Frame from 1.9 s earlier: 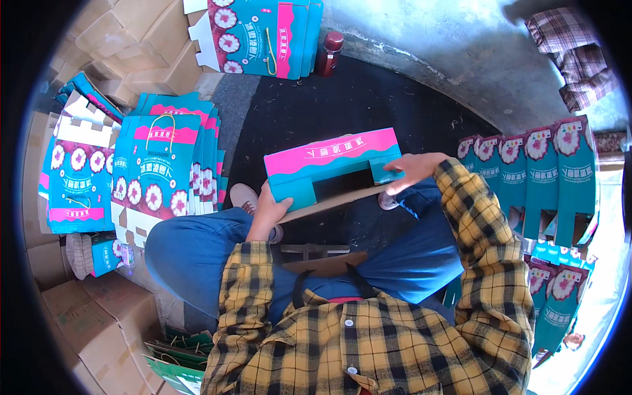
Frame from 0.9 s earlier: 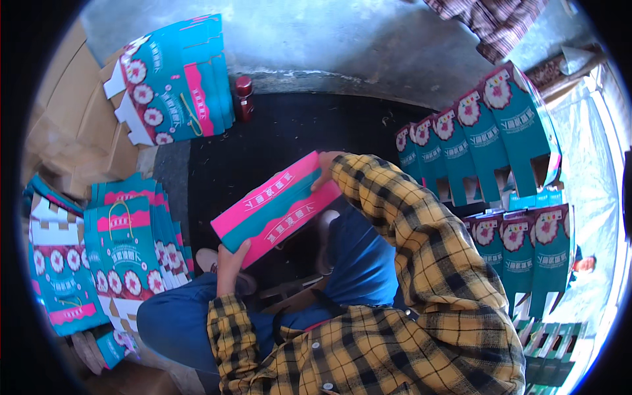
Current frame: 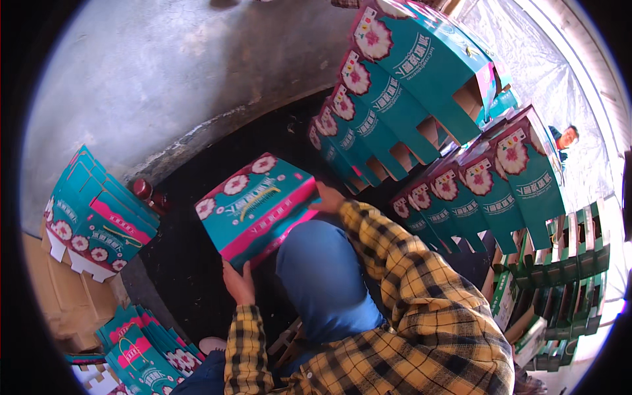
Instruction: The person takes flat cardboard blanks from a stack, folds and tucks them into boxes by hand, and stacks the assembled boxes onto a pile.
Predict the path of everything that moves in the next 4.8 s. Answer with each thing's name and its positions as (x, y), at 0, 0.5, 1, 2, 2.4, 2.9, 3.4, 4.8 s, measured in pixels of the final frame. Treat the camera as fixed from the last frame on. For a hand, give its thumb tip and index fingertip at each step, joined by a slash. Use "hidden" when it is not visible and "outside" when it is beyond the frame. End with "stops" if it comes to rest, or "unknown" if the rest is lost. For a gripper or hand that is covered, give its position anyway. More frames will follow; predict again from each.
teal and pink cardboard gift box: (259, 207) (272, 185) (272, 184) (307, 189) (304, 193) (289, 179) (286, 187) (289, 165)
left hand: (245, 263)/(220, 254) (283, 251)/(263, 233) (274, 263)/(259, 252) (277, 301)/(248, 276) (299, 284)/(283, 270) (320, 267)/(306, 256) (323, 244)/(319, 234) (333, 254)/(327, 241)
right hand: (304, 206)/(308, 180) (343, 193)/(344, 184) (315, 203)/(318, 207) (321, 244)/(321, 249) (327, 221)/(323, 227) (337, 164)/(339, 157) (334, 149)/(337, 158) (278, 208)/(274, 182)

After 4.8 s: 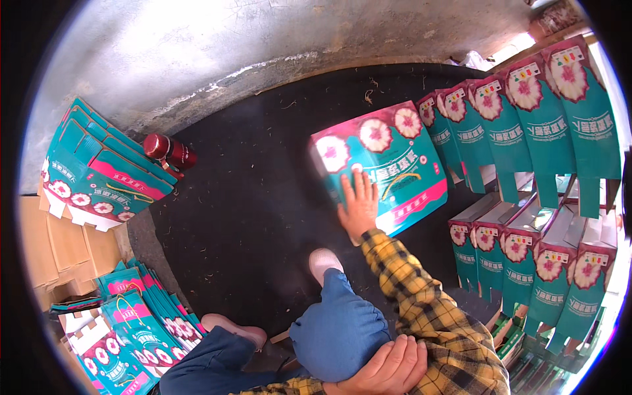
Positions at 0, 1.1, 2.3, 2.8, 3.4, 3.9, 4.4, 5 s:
teal and pink cardboard gift box: (380, 168) (403, 145) stops
teal and pink cardboard gift box: (140, 334) (140, 334) (144, 350) outside (178, 334) (178, 302) (233, 304) (234, 258)
left hand: (420, 363)/(419, 344) outside (169, 375)/(169, 369) outside (136, 394)/(121, 378) (155, 362)/(103, 344) (222, 364)/(170, 335) (230, 365)/(211, 358)

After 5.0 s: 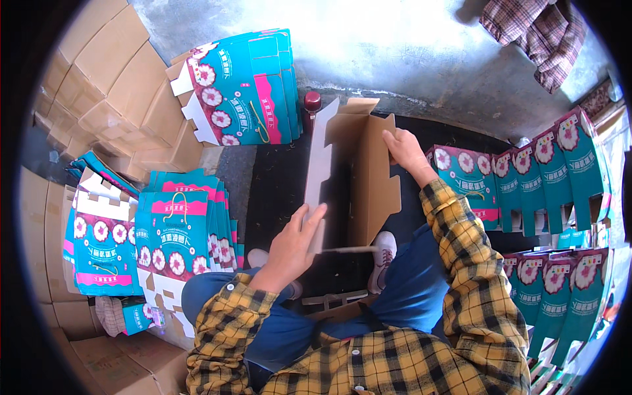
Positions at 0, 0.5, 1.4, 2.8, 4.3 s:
teal and pink cardboard gift box: (351, 178) (356, 188) (349, 186) (313, 198) (317, 175)
left hand: (312, 238)/(323, 204) (345, 262)/(343, 225) (367, 248)/(362, 229) (315, 240)/(301, 218) (253, 233)/(256, 221)
right hand: (384, 129)/(387, 143) (388, 134)/(390, 147) (395, 122)/(393, 128) (359, 203)/(351, 180) (398, 145)/(384, 151)

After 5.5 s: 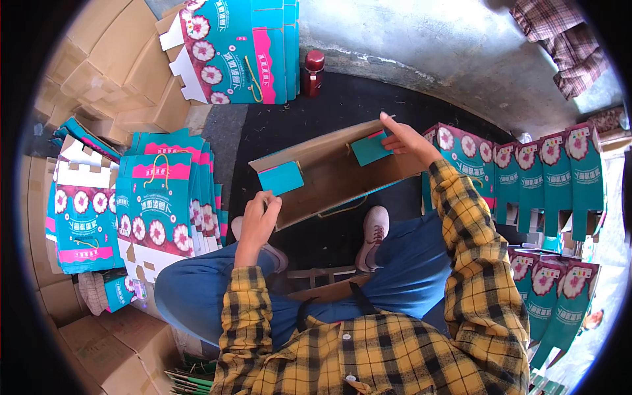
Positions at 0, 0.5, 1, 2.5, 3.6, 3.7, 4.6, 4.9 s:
teal and pink cardboard gift box: (336, 173) (332, 178) (340, 176) (509, 147) (514, 163) (463, 167) stops
teal and pink cardboard gift box: (153, 209) (153, 209) (153, 209) (153, 209) (153, 209) (153, 209) (147, 222) (145, 221)
left hand: (280, 196)/(274, 200) (261, 193)/(264, 187) (290, 203)/(269, 183) (423, 179)/(416, 146) (311, 257)/(308, 219) (243, 258)/(226, 221) (189, 252)/(191, 248) (181, 253)/(186, 249)
right hand: (386, 112)/(386, 127) (373, 160)/(380, 129) (388, 140)/(406, 126) (482, 205)/(495, 193) (461, 176)/(475, 158) (469, 174)/(480, 157) (349, 163)/(343, 151) (345, 167)/(341, 157)

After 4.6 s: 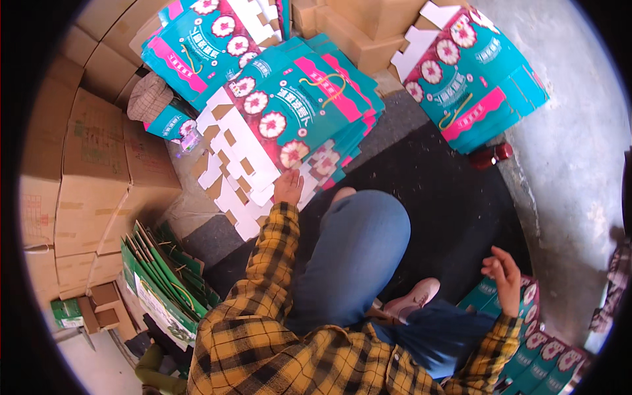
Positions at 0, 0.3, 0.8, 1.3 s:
teal and pink cardboard gift box: (281, 111) (281, 107) (290, 89) (402, 94)
left hand: (286, 169)/(290, 167) (278, 162)/(284, 162) (282, 121)/(282, 124) (354, 139)/(354, 129)
right hand: (497, 258)/(496, 246) (492, 258)/(489, 247) (485, 267)/(482, 257) (505, 267)/(507, 254)

